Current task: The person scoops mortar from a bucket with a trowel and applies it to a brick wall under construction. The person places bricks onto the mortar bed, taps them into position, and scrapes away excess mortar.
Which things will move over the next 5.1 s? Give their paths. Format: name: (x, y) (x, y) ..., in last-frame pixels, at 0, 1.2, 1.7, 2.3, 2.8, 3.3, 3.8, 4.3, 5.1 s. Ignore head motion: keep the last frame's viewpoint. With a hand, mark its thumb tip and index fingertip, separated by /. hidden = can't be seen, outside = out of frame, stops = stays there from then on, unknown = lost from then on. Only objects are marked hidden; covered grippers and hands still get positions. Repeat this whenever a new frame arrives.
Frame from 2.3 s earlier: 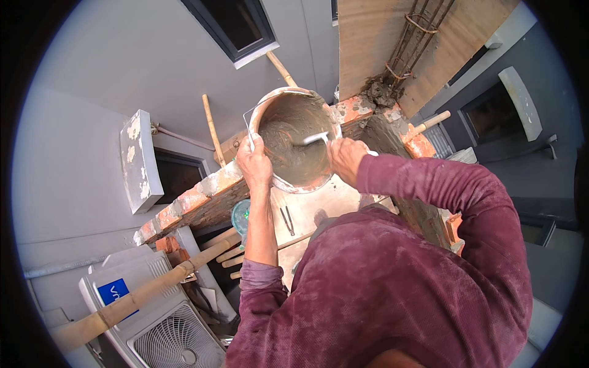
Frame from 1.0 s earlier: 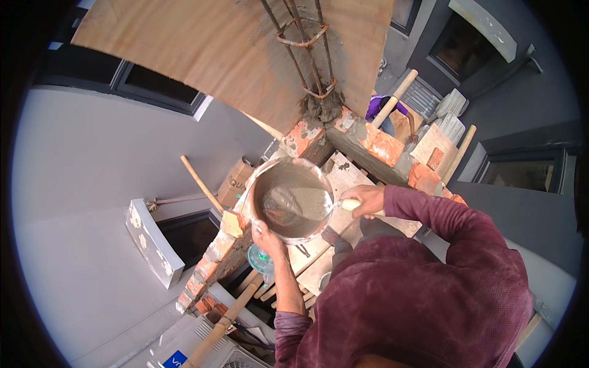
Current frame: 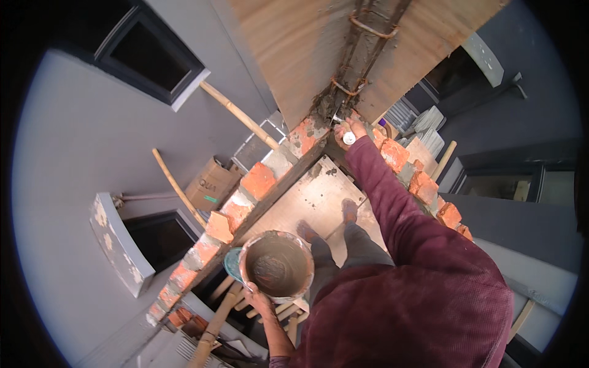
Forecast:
steel trowel with pale handle: (337, 121) (309, 128) (341, 143) (368, 129) (349, 114) (346, 108) (357, 147) (343, 121) (336, 144)
mortar-stained orange bucket: (276, 266) (269, 259) (260, 264) (271, 253) (297, 255) (299, 249) (294, 251) (284, 268) (298, 266)
left hand: (250, 282)/(254, 279) (241, 275)/(243, 269) (232, 278)/(236, 273) (242, 270)/(243, 264) (272, 273)/(274, 268) (278, 268)/(280, 265) (272, 270)/(273, 265) (264, 289)/(263, 284) (280, 287)/(280, 285)
right hand: (346, 118)/(338, 123) (314, 124)/(306, 130) (347, 146)/(348, 154) (377, 149)/(378, 148) (362, 133)/(361, 128) (360, 122)/(360, 119) (390, 162)/(380, 145) (366, 139)/(360, 127) (358, 160)/(354, 149)

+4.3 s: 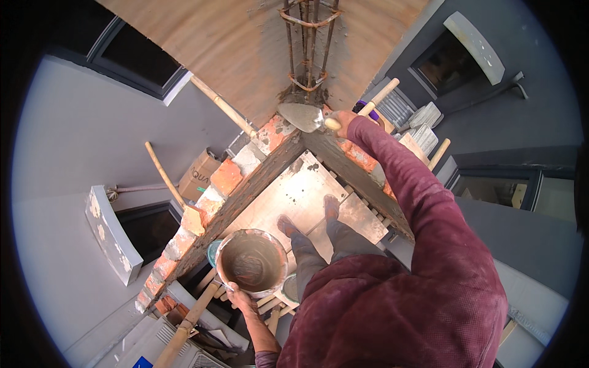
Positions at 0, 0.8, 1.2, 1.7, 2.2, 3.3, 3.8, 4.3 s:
steel trowel with pale handle: (309, 118) (303, 141) (311, 126) (305, 139) (299, 154) (331, 81) (321, 90) (321, 95)
mortar-stained orange bucket: (251, 262) (265, 262) (266, 260) (263, 257) (264, 256) (262, 245) stops
left hand: (231, 281)/(232, 276) (246, 281)/(248, 279) (246, 278)/(247, 277) (243, 276)/(243, 272) (244, 277)/(243, 273) (241, 263)/(239, 259) (241, 263)/(240, 259) (243, 257)/(241, 258)
right hand: (333, 136)/(328, 123) (325, 157)/(322, 146) (328, 153)/(325, 143) (327, 158)/(321, 146) (324, 170)/(317, 159) (337, 89)/(339, 90) (330, 104)/(330, 101) (333, 106)/(332, 104)

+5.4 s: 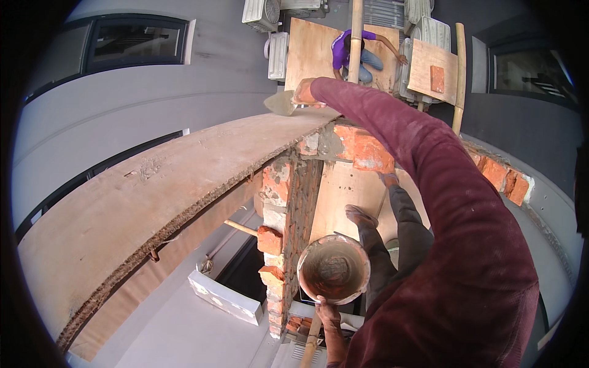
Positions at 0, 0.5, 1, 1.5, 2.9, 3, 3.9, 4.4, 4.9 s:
steel trowel with pale handle: (283, 102) (278, 95) (282, 104) (285, 80) (318, 60) (371, 119) (403, 227) (448, 192) (402, 288)
mortar-stained orange bucket: (333, 269) (334, 266) (334, 269) (328, 263) (340, 248) (338, 244) (391, 228) (438, 198) (440, 189)
left hand: (319, 295)/(320, 290) (330, 295)/(324, 290) (335, 299)/(328, 290) (328, 295)/(328, 283) (341, 278)/(338, 269) (335, 271)/(335, 265) (344, 265)/(333, 242) (343, 280)/(341, 254) (337, 266)/(341, 247)
right hand: (296, 100)/(301, 103) (292, 100)/(297, 101) (297, 102)/(297, 101) (303, 86)/(306, 85) (355, 107)/(351, 77) (392, 196)/(389, 162) (381, 261)/(387, 253) (427, 197)/(429, 196) (391, 276)/(388, 276)

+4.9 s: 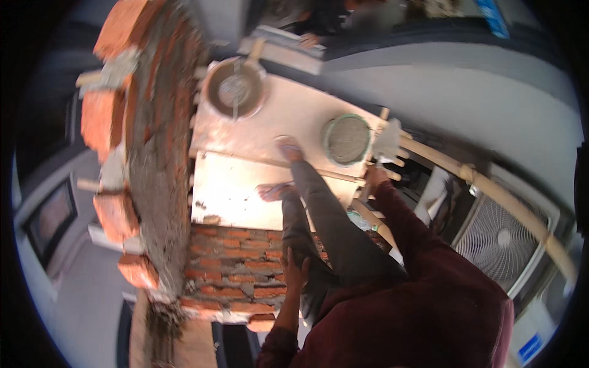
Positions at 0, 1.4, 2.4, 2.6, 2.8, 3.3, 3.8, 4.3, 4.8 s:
steel trowel with pale handle: (387, 145) (225, 179) (240, 178) (241, 173) (245, 181) (237, 181) (234, 300) (197, 287) (231, 175)
green bucket of mortar: (348, 140) (238, 185) (223, 206) stops
left hand: (309, 259)/(288, 247) (330, 237)/(314, 235) (322, 233)/(313, 231) (326, 232)/(316, 231) (328, 228)/(319, 228) (330, 219)/(321, 220) (315, 214)/(308, 215) (314, 215)/(307, 214) (328, 218)/(320, 218)
right hand: (363, 162)/(364, 164) (255, 198)/(258, 195) (266, 177)/(255, 166) (257, 169)/(253, 162) (255, 182)/(252, 176) (257, 176)/(251, 171) (236, 297)/(228, 290) (197, 288)/(193, 279) (247, 169)/(241, 163)

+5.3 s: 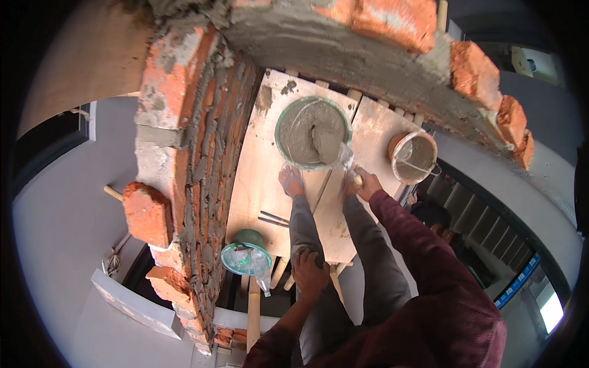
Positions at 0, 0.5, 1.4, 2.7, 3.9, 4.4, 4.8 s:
steel trowel with pale handle: (335, 150) (190, 98) (141, 85) (200, 65) (340, 154) (339, 169) (346, 131)
broken red half brick: (396, 20) (396, 20) (396, 20) (396, 20) (396, 20) (369, 43) (144, 132)
left hand: (324, 265)/(315, 253) (314, 255)/(303, 242) (280, 286)/(277, 277) (263, 280)/(263, 271) (249, 153)/(236, 120) (339, 65)/outside (166, 156)/(125, 107)
right hand: (354, 185)/(352, 170) (340, 120)/(329, 109) (144, 57)/(145, 80) (207, 59)/(219, 82) (357, 177)/(347, 187) (359, 211)/(361, 201) (353, 144)/(352, 137)

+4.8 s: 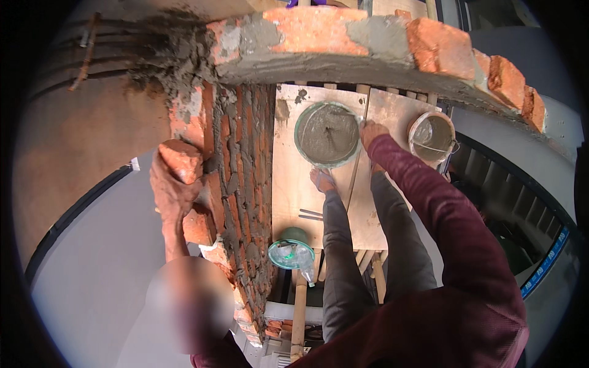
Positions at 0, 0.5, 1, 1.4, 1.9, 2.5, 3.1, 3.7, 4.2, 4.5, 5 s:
steel trowel with pale handle: (360, 124) (352, 142) (348, 140) (356, 161) (266, 22) (366, 138) (341, 139) (356, 145) (303, 13) (320, 65) (344, 99)
left hand: (201, 175)/(163, 146) (203, 172)/(157, 143) (202, 170)/(159, 151) (343, 253)/(323, 234) (355, 246)/(341, 235) (348, 253)/(339, 242) (346, 258)/(339, 246) (350, 248)/(342, 237) (355, 246)/(345, 236) (355, 246)/(346, 238) (353, 251)/(346, 243)
right hand: (368, 135)/(367, 128) (352, 162)/(355, 152) (353, 167)/(352, 158) (384, 197)/(377, 180) (323, 58)/(308, 30) (386, 159)/(389, 147) (344, 161)/(346, 151) (383, 180)/(380, 165) (354, 65)/(346, 35) (343, 104)/(337, 108) (364, 147)/(372, 132)

